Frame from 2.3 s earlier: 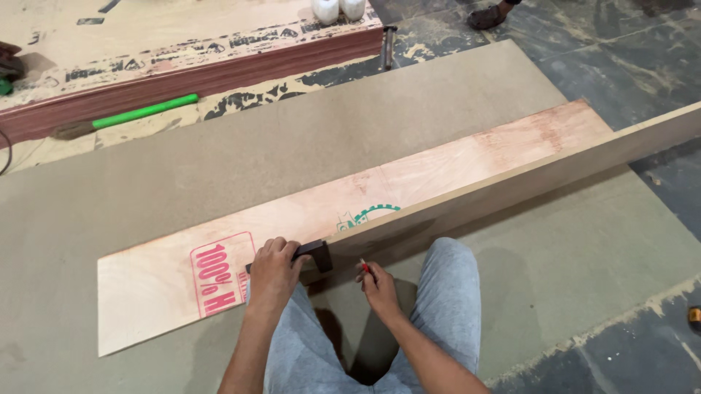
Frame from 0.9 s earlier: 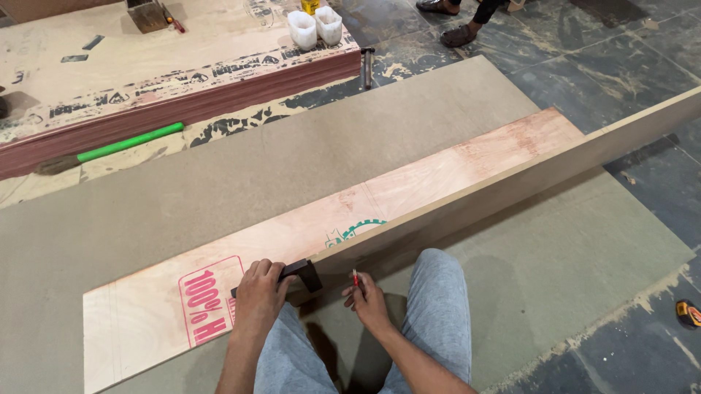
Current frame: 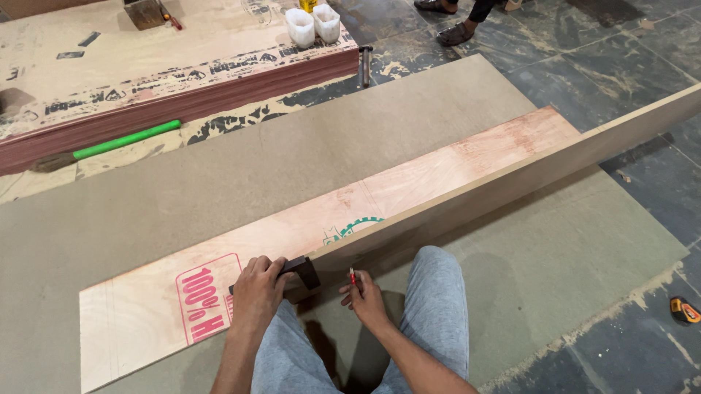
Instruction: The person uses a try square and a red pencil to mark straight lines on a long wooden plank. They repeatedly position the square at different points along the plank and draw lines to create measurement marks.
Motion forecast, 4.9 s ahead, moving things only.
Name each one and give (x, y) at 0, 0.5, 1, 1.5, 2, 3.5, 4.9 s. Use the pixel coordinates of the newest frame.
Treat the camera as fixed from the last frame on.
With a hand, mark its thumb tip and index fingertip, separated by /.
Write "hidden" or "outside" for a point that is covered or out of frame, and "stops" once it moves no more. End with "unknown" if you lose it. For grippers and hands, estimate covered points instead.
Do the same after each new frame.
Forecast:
black try square: (299, 266) (299, 265) (290, 270) (290, 270) (289, 270) stops

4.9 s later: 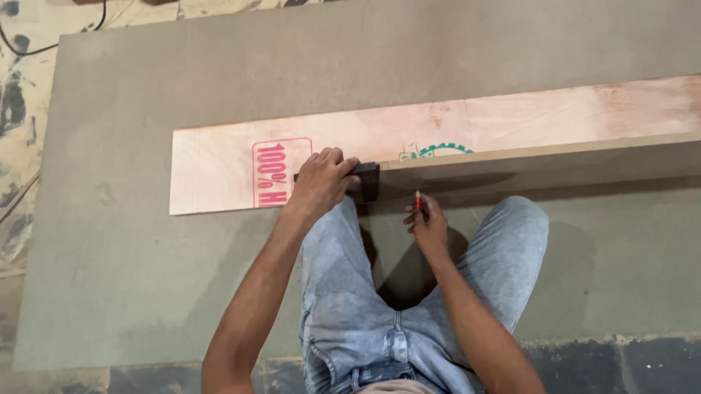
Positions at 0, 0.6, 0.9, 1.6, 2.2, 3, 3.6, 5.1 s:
red pencil: (418, 202) (417, 203) (417, 204) (418, 204) (413, 208) (409, 210) (388, 190) (388, 191)
right hand: (416, 211)/(416, 195) (415, 212)/(413, 195) (415, 212)/(414, 196) (416, 212)/(415, 196) (411, 215)/(411, 196) (405, 216)/(405, 196) (386, 195)/(388, 179) (387, 196)/(387, 181)

